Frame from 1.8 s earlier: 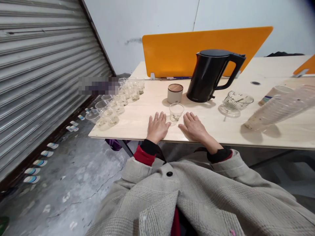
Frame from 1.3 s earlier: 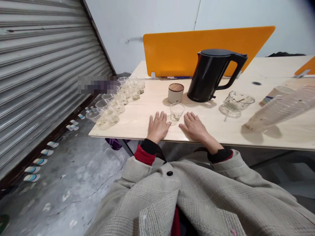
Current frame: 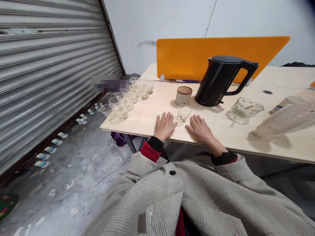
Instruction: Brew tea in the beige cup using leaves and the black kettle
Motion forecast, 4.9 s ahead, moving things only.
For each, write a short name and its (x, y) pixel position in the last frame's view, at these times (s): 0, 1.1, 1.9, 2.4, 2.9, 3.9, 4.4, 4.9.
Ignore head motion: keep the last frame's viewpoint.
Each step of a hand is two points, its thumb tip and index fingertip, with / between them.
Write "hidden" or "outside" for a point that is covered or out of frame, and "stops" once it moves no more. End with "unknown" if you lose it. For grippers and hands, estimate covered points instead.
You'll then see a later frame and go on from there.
clear plastic cup: (184, 114) hidden (145, 102) (142, 99) stops
left hand: (176, 122)/(173, 115) (176, 128)/(171, 121) (179, 135)/(175, 126) (180, 136)/(175, 127) (180, 135)/(174, 126) (172, 132)/(173, 124) stops

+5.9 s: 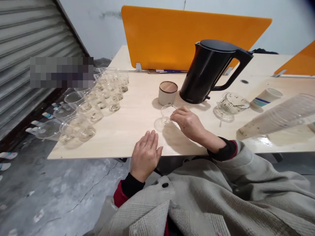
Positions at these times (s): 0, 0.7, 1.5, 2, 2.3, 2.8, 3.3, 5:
beige tea canister: (168, 94) (168, 94) (168, 94) (167, 95) (166, 94) (206, 97) (170, 141) (168, 137)
round wooden lid: (168, 87) (168, 87) (168, 87) (168, 87) (168, 87) (217, 88) (175, 136) (202, 130)
left hand: (161, 146)/(159, 134) (160, 145)/(159, 134) (161, 145)/(159, 134) (160, 146)/(160, 133) (161, 146)/(160, 133) (162, 146)/(160, 132) (173, 154)/(159, 128) (172, 148)/(160, 127)
right hand: (173, 118)/(169, 123) (173, 117)/(171, 120) (192, 103)/(191, 93) (166, 95)/(172, 79) (164, 93)/(169, 79) (200, 106)/(217, 74) (170, 149)/(174, 118) unknown

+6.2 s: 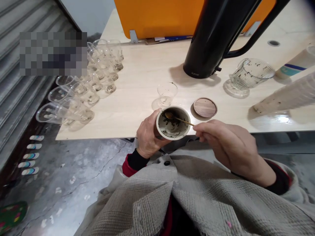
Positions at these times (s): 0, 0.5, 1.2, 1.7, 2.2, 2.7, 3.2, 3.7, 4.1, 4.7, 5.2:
beige tea canister: (172, 125) (172, 126) (170, 126) (170, 127) (171, 128) (173, 128) (174, 127) (169, 120) (168, 119) stops
long golden spoon: (185, 122) (184, 126) (189, 130) (204, 139) (208, 138) (201, 132) (190, 134) (188, 124) (189, 114) (184, 92) (186, 90)
right hand: (205, 134)/(189, 133) (198, 133)/(181, 133) (200, 133)/(183, 139) (214, 146)/(199, 153) (215, 142)/(206, 146) (212, 135)/(199, 138) (197, 133)/(189, 139) (210, 111)/(205, 117) (213, 106)/(209, 110) (198, 91)/(190, 94) (199, 92)/(190, 94)

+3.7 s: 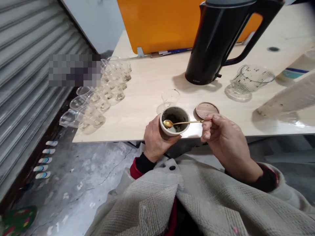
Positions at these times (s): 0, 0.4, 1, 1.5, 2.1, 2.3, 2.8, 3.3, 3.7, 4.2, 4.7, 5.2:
beige tea canister: (173, 123) (172, 122) (172, 121) (172, 121) (172, 121) (170, 120) (170, 121) (172, 119) (173, 120) (169, 121) (169, 122) (199, 88)
round wooden lid: (207, 111) (207, 111) (207, 111) (207, 111) (207, 111) (207, 111) (207, 111) (205, 113) (205, 114) (166, 120) (167, 121) (205, 80)
long golden spoon: (188, 123) (190, 114) (183, 96) (185, 94) (191, 90) (258, 68) (258, 82) (256, 83) (256, 83) (256, 83) (256, 83) hidden
left hand: (182, 135)/(163, 114) (181, 135)/(162, 114) (180, 133)/(160, 114) (179, 133)/(160, 114) (179, 133)/(161, 114) (178, 132)/(160, 115) (178, 132)/(159, 114) (180, 132)/(160, 114) (180, 132)/(161, 113) (179, 128)/(163, 115) (178, 130)/(161, 113) (180, 134)/(168, 116)
right hand: (211, 114)/(206, 119) (214, 109)/(210, 112) (198, 95)/(191, 98) (198, 97)/(191, 99) (215, 90)/(206, 91) (276, 77)/(265, 76) (262, 80)/(268, 73) (197, 117)/(202, 101) (198, 115)/(204, 95) (161, 127)/(159, 104) (161, 132)/(159, 106) (192, 92)/(199, 58)

